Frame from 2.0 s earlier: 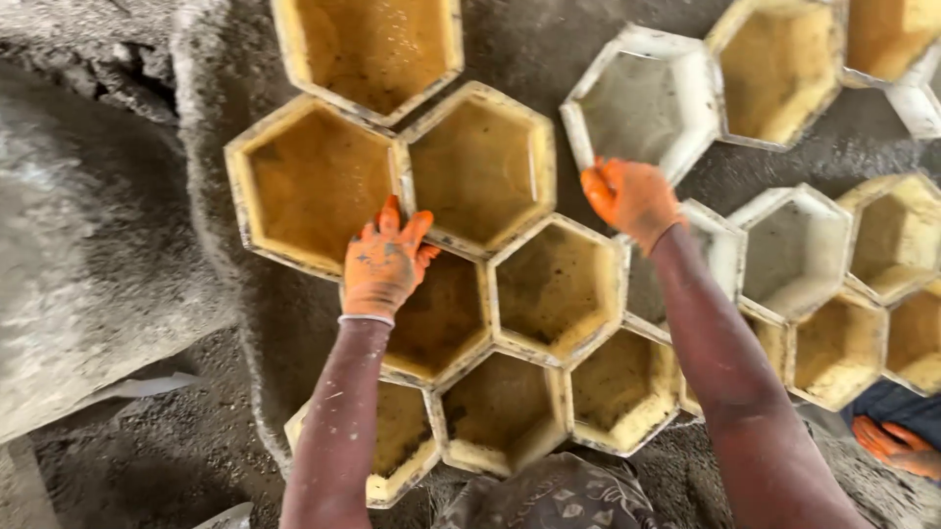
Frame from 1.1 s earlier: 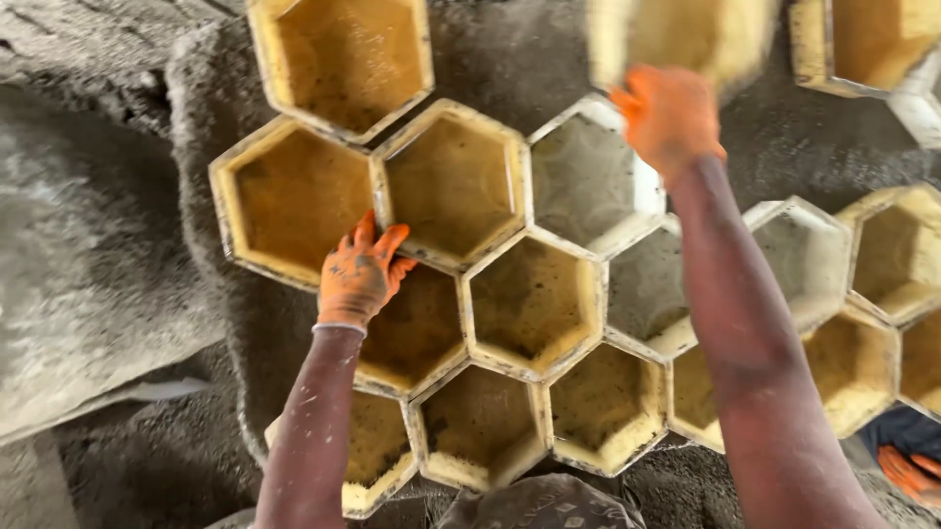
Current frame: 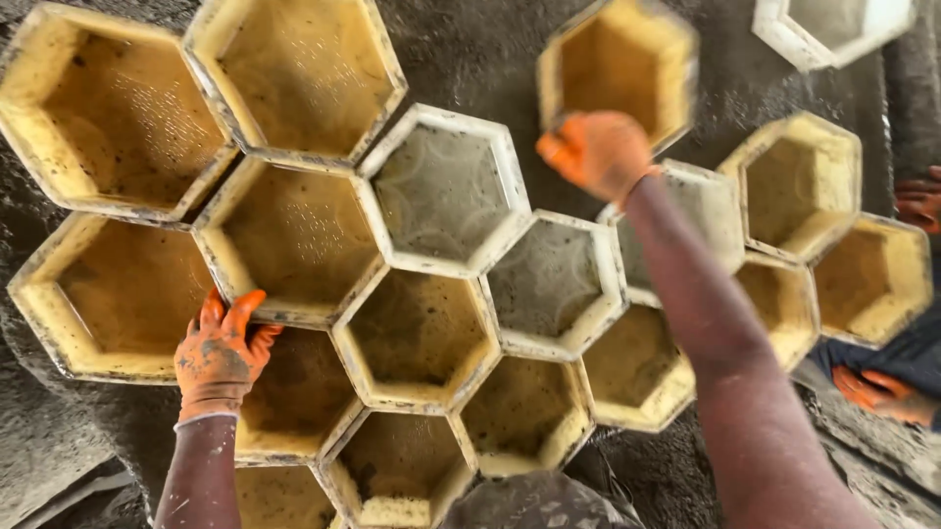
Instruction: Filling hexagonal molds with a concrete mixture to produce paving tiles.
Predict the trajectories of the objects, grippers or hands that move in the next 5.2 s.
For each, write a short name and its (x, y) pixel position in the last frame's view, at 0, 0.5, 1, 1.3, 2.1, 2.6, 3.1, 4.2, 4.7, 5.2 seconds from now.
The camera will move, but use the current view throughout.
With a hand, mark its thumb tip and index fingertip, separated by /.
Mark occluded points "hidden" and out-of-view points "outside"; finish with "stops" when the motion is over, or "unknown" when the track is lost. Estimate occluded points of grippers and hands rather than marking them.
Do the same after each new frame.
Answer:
amber hexagonal mold: (617, 76) (588, 133) (551, 169) stops
white hexagonal mold: (831, 22) (831, 22) (777, 21) outside (465, 47) (432, 43) stops
white hexagonal mold: hidden hidden hidden hidden (691, 147) (691, 147) (733, 83) (677, 136) stops
white hexagonal mold: hidden hidden hidden hidden outside outside hidden (803, 43) (613, 16) (605, 13)
left hand: (275, 326)/(257, 291) (273, 331)/(256, 293) (252, 348)/(233, 308) (270, 347)/(251, 313) (265, 315)/(245, 281) (256, 302)/(230, 257) (369, 302)/(345, 274) (371, 276)/(343, 255) (371, 283)/(347, 261) (366, 282)/(341, 257)
right hand: (544, 147)/(571, 149) (566, 180)/(588, 204) (731, 48)/(720, 46) (496, 76)/(480, 57) (422, 177)/(435, 133) (628, 241)/(616, 219) (667, 129)/(676, 121) (821, 49)/(826, 72) (582, 82)/(580, 84) (567, 90)/(571, 86)

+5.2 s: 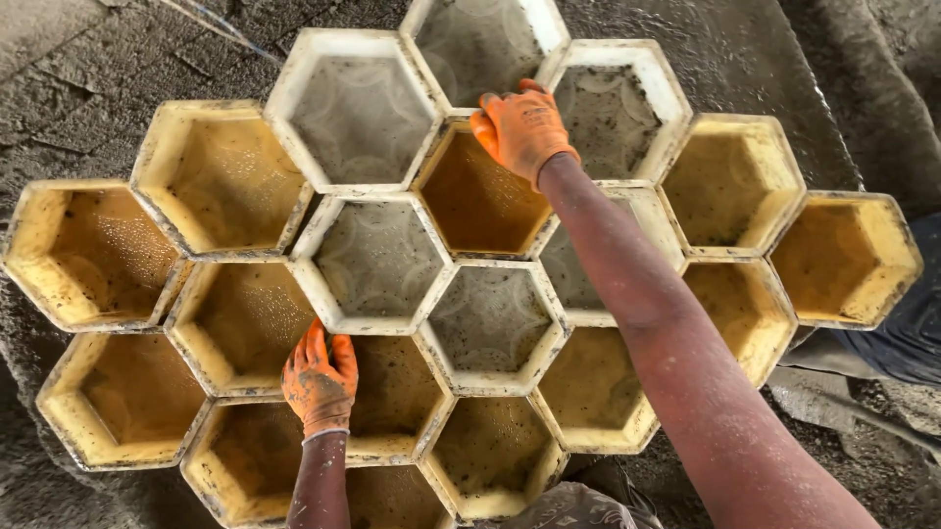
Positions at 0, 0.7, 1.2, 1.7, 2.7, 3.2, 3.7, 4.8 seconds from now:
white hexagonal mold: (482, 41) (452, 98) stops
left hand: (343, 333)/(320, 315) (340, 315)/(317, 297) (332, 342)/(312, 324) (365, 507)/(360, 490) outside outside outside (417, 487)/(387, 455)
right hand: (481, 116)/(490, 110) (572, 409)/(579, 381) (601, 524)/(606, 515) (559, 507)/(561, 492) outside/(544, 528) outside outside (618, 492)/(620, 472)

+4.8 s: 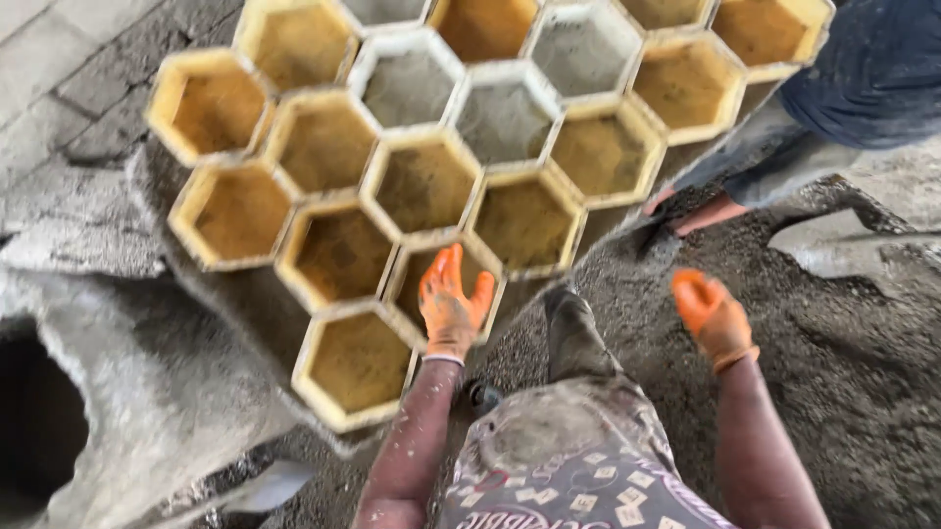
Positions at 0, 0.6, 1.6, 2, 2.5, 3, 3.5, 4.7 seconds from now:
left hand: (485, 276)/(453, 245) (493, 269)/(469, 243) (508, 287)/(491, 266) (511, 289)/(489, 279) (504, 283)/(486, 273) (507, 285)/(479, 274) (505, 289)/(479, 281) (513, 256)/(498, 239)
right hand: (689, 290)/(687, 277) outside outside outside outside outside outside outside

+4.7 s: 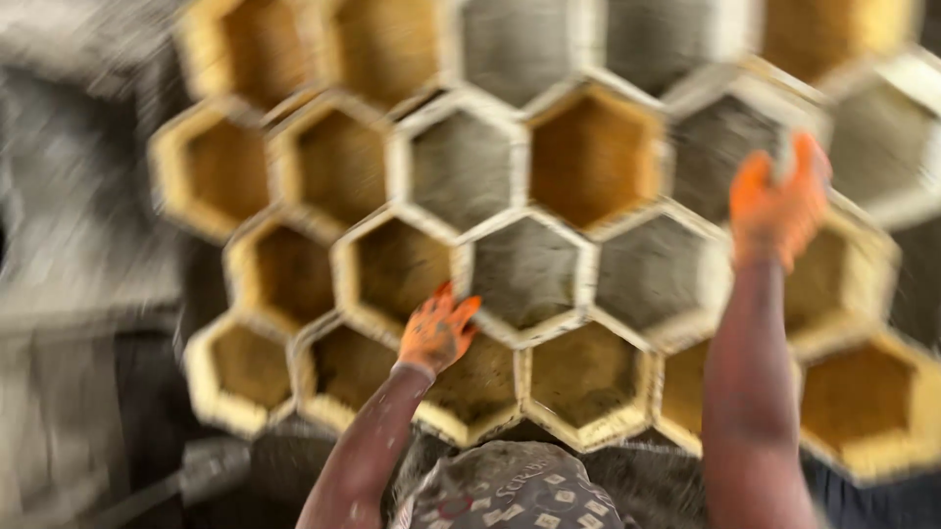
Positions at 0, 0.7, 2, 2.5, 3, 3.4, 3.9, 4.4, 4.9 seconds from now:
cement-coated plastic jug: hidden hidden hidden hidden outside (56, 376) (140, 350) (45, 312) outside
left hand: (474, 330)/(476, 301) (440, 374)/(438, 348) unknown
right hand: (763, 165)/(792, 140) (493, 309)/(500, 281) outside unknown

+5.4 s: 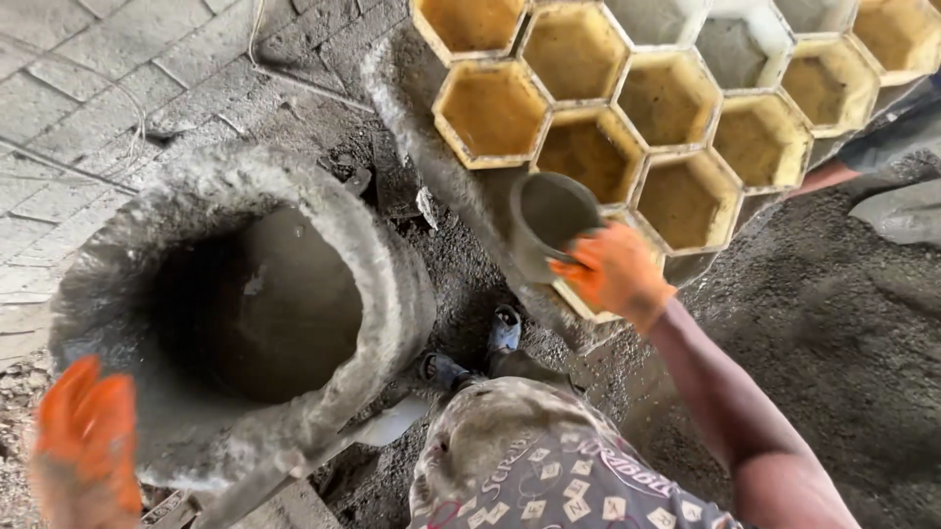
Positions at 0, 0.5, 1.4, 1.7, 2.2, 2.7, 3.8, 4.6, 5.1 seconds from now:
cement-coated plastic jug: (554, 223) (648, 150) (510, 68) (474, 10) outside outside (694, 64) (351, 104) (431, 348)
left hand: (132, 388)/(99, 366) (347, 187)/(310, 166) (339, 186)/(297, 187) (337, 187)/(293, 188) (335, 187)/(290, 187) (339, 189)/(293, 189) (318, 185)/(276, 184) (371, 269)/(354, 278) (421, 361)/(404, 362)
right hand: (554, 265)/(585, 264) (634, 171)/(655, 171) (502, 85)/(534, 76) (467, 31)/(497, 17) outside outside (643, 48)/(682, 24) (388, 95)/(381, 68) (423, 351)/(427, 340)

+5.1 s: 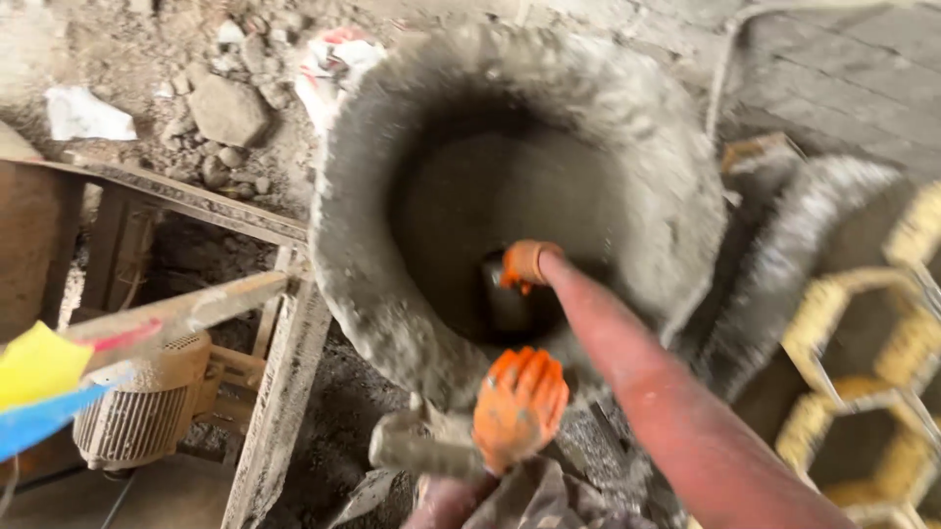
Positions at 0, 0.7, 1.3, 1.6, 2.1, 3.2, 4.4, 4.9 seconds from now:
cement-coated plastic jug: (504, 291) (518, 164) (673, 455) outside outside outside outside outside
left hand: (559, 387)/(553, 364) (517, 361)/(519, 346) (567, 363)/(572, 341) (688, 346)/(712, 308) (729, 335)/(766, 309) (772, 335)/(780, 303) (755, 344)/(752, 313) (725, 352)/(710, 318)
right hand: (501, 284)/(509, 282) (516, 209)/(511, 207) (629, 503)/(640, 497) outside outside outside outside outside

